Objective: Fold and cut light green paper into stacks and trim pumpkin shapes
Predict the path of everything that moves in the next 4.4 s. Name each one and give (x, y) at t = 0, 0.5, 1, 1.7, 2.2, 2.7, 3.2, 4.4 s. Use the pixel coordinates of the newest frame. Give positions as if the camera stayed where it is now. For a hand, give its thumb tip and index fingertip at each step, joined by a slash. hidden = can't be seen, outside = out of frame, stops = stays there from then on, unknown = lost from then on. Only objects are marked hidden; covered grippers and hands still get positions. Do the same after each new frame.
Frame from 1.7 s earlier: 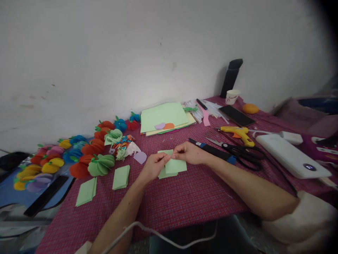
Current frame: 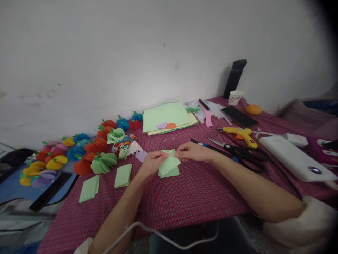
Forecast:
light green paper piece: (170, 165) (171, 170) (170, 168) (181, 158) (174, 173) (160, 166) (120, 172) (125, 174)
light green paper piece: (172, 172) (172, 172) (172, 172) (172, 172) (172, 172) (172, 172) (172, 172) (170, 165)
left hand: (169, 155)/(168, 161) (174, 160)/(173, 165) (171, 159)/(170, 165) (158, 155)/(160, 160) (169, 166)/(169, 172) (154, 165)/(156, 167) (117, 171)/(114, 169) (122, 174)/(122, 168)
right hand: (176, 157)/(177, 161) (174, 157)/(175, 161) (174, 155)/(174, 158) (181, 147)/(181, 150) (179, 151)/(179, 155) (173, 159)/(175, 162) (175, 158)/(175, 161) (173, 172)/(171, 167)

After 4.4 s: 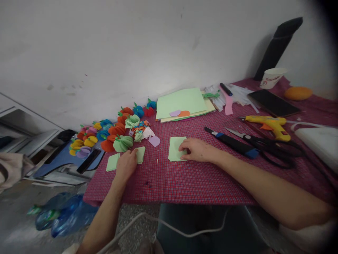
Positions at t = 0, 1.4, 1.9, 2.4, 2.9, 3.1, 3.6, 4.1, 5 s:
light green paper piece: (176, 148) (175, 143) (166, 137) (175, 137) (176, 142) (177, 142) (176, 140) (176, 140) (174, 147)
left hand: (137, 154)/(137, 149) (164, 132)/(167, 134) (168, 133)/(174, 137) (177, 140)/(181, 141) (176, 141)/(181, 140) (175, 140)/(179, 138) (173, 140)/(177, 136) (172, 140)/(175, 139) (172, 138)/(176, 139)
right hand: (182, 157)/(181, 152) (185, 144)/(186, 147) (182, 142)/(179, 142) (184, 138)/(186, 142) (185, 140)/(180, 140) (185, 139)/(182, 140) (185, 136)/(180, 136) (188, 137)/(183, 136) (184, 144)/(180, 145)

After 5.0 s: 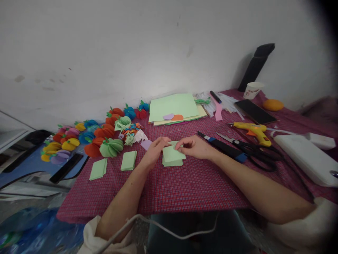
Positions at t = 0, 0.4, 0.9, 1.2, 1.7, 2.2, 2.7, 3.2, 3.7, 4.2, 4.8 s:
left hand: (168, 142)/(171, 143) (174, 146)/(175, 148) (173, 148)/(174, 151) (173, 148)/(175, 151) (169, 142)/(173, 147) (173, 146)/(175, 150) (172, 145)/(174, 148) (173, 147)/(174, 150) (172, 145)/(172, 153) (165, 142)/(171, 142) (170, 143)/(171, 150)
right hand: (179, 149)/(176, 149) (179, 149)/(175, 149) (179, 142)/(182, 151) (179, 147)/(187, 153) (181, 144)/(183, 151) (179, 146)/(185, 152) (179, 145)/(179, 152) (178, 147)/(178, 153) (179, 148)/(190, 153) stops

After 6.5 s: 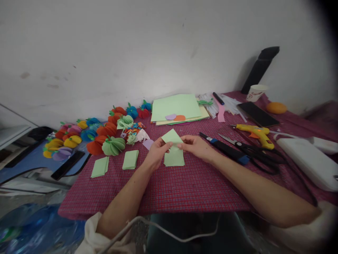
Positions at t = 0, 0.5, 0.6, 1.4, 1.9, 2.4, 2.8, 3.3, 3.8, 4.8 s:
light green paper piece: (172, 138) (176, 145) (176, 145) (174, 145) (175, 144) (175, 145) (176, 146) (181, 146) (182, 146) (180, 143)
left hand: (173, 142)/(173, 139) (172, 143)/(172, 147) (171, 143)/(172, 147) (172, 144)/(174, 142) (173, 144)/(174, 143) (176, 147)/(175, 147) (175, 148)/(173, 150) (174, 145)/(176, 149) (176, 148)/(178, 154) (176, 146)/(176, 153)
right hand: (179, 145)/(178, 145) (182, 144)/(180, 147) (182, 143)/(180, 147) (182, 144)/(187, 150) (182, 145)/(178, 137) (181, 146)/(176, 140) (181, 145)/(177, 141) (185, 139)/(183, 143) (185, 138)/(184, 143) (180, 150)/(180, 153)

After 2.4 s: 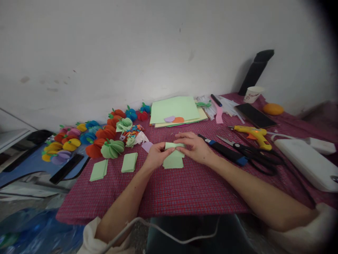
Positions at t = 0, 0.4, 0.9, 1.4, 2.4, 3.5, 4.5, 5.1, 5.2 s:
light green paper piece: (174, 147) (174, 148) (179, 148) (181, 148) (178, 145) (173, 151) (176, 145) (174, 141) (176, 135)
left hand: (174, 149)/(174, 149) (174, 150)/(172, 152) (173, 147)/(175, 151) (175, 150)/(176, 156) (174, 148)/(175, 155) (168, 144)/(168, 151) (176, 151)/(175, 157) (165, 142)/(165, 150) (159, 137)/(162, 144)
right hand: (179, 148)/(174, 143) (179, 147)/(175, 143) (183, 141)/(181, 145) (183, 141)/(182, 145) (178, 152)/(178, 155) (181, 147)/(183, 149) (178, 154)/(176, 155) (181, 148)/(184, 151) (182, 144)/(184, 148)

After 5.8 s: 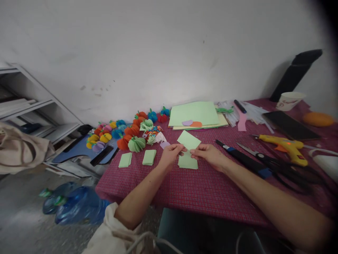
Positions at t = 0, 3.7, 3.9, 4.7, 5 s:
light green paper piece: (189, 141) (149, 156) stops
light green paper piece: (188, 160) (188, 160) (187, 155) (202, 134) (183, 145)
left hand: (183, 146)/(186, 149) (196, 161)/(205, 151) (180, 146)/(183, 141) (178, 138)/(183, 142) (184, 141)/(189, 144)
right hand: (192, 152)/(193, 155) (191, 166)/(191, 164) (191, 163)/(192, 164) (206, 136)/(204, 139) (193, 153)/(190, 155)

